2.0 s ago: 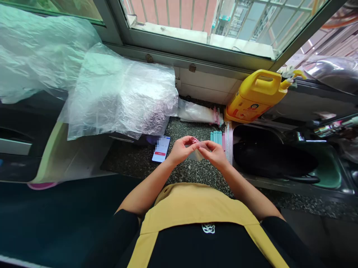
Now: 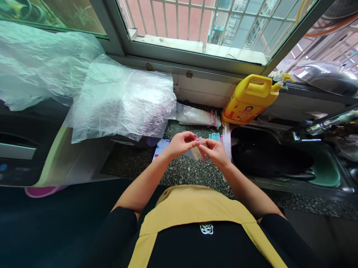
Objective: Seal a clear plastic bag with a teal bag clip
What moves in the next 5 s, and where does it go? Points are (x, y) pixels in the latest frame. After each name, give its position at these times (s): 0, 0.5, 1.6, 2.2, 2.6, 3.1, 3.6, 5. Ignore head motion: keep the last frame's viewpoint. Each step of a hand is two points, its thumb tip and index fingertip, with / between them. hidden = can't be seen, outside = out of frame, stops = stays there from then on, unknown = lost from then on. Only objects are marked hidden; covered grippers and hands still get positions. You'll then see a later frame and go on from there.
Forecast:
small folded plastic bag: (195, 152) (196, 151) (202, 143) (202, 144) (202, 137) (205, 123) (206, 129) (201, 113)
pink bag clip: (199, 141) (200, 141) (209, 127) (204, 130) (206, 126) (210, 110) (212, 121) (213, 116)
left hand: (201, 143)/(196, 141) (200, 141)/(196, 143) (197, 150)/(196, 152) (194, 145)/(195, 135) (202, 125)/(198, 127) (198, 108)/(194, 111) (206, 117)/(199, 120) (187, 110)/(188, 111)
right hand: (198, 144)/(196, 146) (197, 143)/(196, 147) (209, 129)/(207, 128) (205, 132)/(206, 133) (207, 131)/(206, 118) (203, 142)/(205, 147) (226, 123)/(222, 111) (212, 115)/(213, 116)

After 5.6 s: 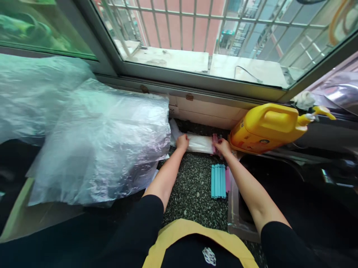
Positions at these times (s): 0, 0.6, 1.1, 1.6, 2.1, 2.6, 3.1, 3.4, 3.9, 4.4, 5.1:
small folded plastic bag: (200, 144) (200, 146) (190, 152) (190, 152) (190, 152) (190, 152) (190, 152) (190, 152) (190, 152) (190, 152) hidden
large clear plastic bag: (106, 145) (106, 145) (106, 145) (108, 145) (112, 141) (96, 161) hidden hidden hidden hidden outside
left hand: (186, 139)/(187, 139) (189, 145)/(190, 142) (97, 144)/(101, 143) (54, 129)/(58, 129) (60, 125)/(62, 123) (13, 105)/(20, 107) unknown
right hand: (212, 142)/(215, 142) (209, 129)/(208, 130) (171, 127)/(173, 128) (164, 124)/(167, 130) (159, 118)/(160, 120) (149, 104)/(163, 104) unknown

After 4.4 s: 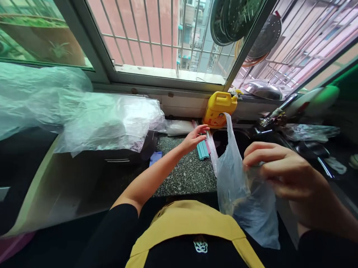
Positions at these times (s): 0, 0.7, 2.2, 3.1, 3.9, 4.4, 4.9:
large clear plastic bag: (243, 190) (229, 149) (219, 137) (204, 128) (201, 129) (203, 136) (206, 140)
left hand: (205, 137)/(208, 127) (203, 118)/(198, 122) (205, 115)/(202, 121) (203, 112)/(205, 112) (207, 105)/(204, 108) (210, 112)/(210, 114) (209, 118)/(208, 121)
right hand: (262, 176)/(273, 186) (257, 134)/(260, 137) (237, 122)/(238, 125) (213, 135)/(215, 139) (193, 139)/(196, 143) (211, 114)/(210, 112) (213, 116)/(213, 119)

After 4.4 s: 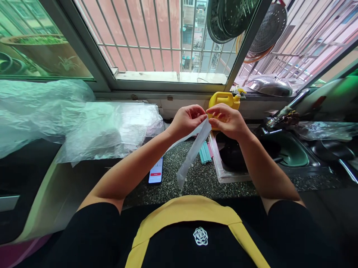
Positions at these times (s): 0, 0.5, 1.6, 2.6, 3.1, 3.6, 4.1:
large clear plastic bag: (195, 145) (198, 151) (213, 158) (202, 148) (207, 155) (206, 149) (203, 149)
left hand: (207, 116)/(206, 119) (205, 123)/(205, 126) (211, 119)/(212, 120) (169, 124)/(163, 121) (176, 133)/(174, 128) (175, 128)/(176, 131) (175, 129)/(177, 133)
right hand: (207, 119)/(206, 116) (208, 121)/(210, 123) (215, 124)/(216, 120) (236, 133)/(237, 137) (234, 132)/(236, 133) (238, 134)/(240, 136) (240, 136)/(241, 140)

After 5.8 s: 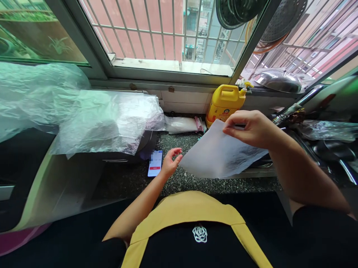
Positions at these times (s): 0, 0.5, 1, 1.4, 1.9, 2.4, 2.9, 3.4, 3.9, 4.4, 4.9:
large clear plastic bag: (219, 153) (203, 148) (196, 144) (203, 142) (224, 140) (210, 139) (210, 140) (215, 142) (213, 145) (209, 142) (208, 139)
left hand: (185, 154)/(183, 150) (207, 124)/(201, 129) (185, 119)/(184, 124) (182, 116)/(179, 119) (191, 120)/(188, 126) (186, 122)/(182, 110) (167, 159)/(168, 156) (193, 125)/(193, 118) (212, 125)/(209, 130) (207, 122)/(204, 127) (196, 122)/(193, 126)
right hand: (223, 130)/(227, 134) (210, 134)/(215, 135) (222, 137)/(227, 139) (243, 134)/(245, 136) (258, 123)/(259, 124) (239, 122)/(241, 123) (234, 127)/(235, 129) (239, 126)/(240, 128) (226, 130)/(227, 123) (222, 129)/(222, 125) (215, 122)/(217, 124)

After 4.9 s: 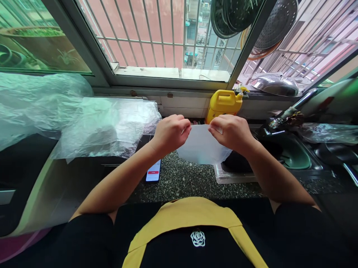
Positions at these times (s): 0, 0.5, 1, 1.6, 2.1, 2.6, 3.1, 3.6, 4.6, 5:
large clear plastic bag: (202, 144) (208, 139) (210, 136) (209, 137) (203, 140) (198, 138) (194, 135) (197, 136) (190, 142) (191, 146)
left hand: (191, 127)/(188, 131) (198, 137)/(202, 137) (200, 138)/(205, 138) (200, 136)/(206, 138) (193, 134)/(199, 134) (188, 130)/(194, 131) (180, 127)/(186, 128) (181, 127)/(187, 128) (190, 130)/(195, 131) (191, 136)/(198, 134)
right hand: (209, 127)/(212, 129) (208, 120)/(212, 120) (208, 120)/(210, 122) (206, 118)/(209, 125) (223, 137)/(224, 135) (219, 137)/(221, 138) (217, 129)/(219, 130) (218, 124)/(224, 125) (198, 131)/(201, 135) (197, 131)/(199, 135)

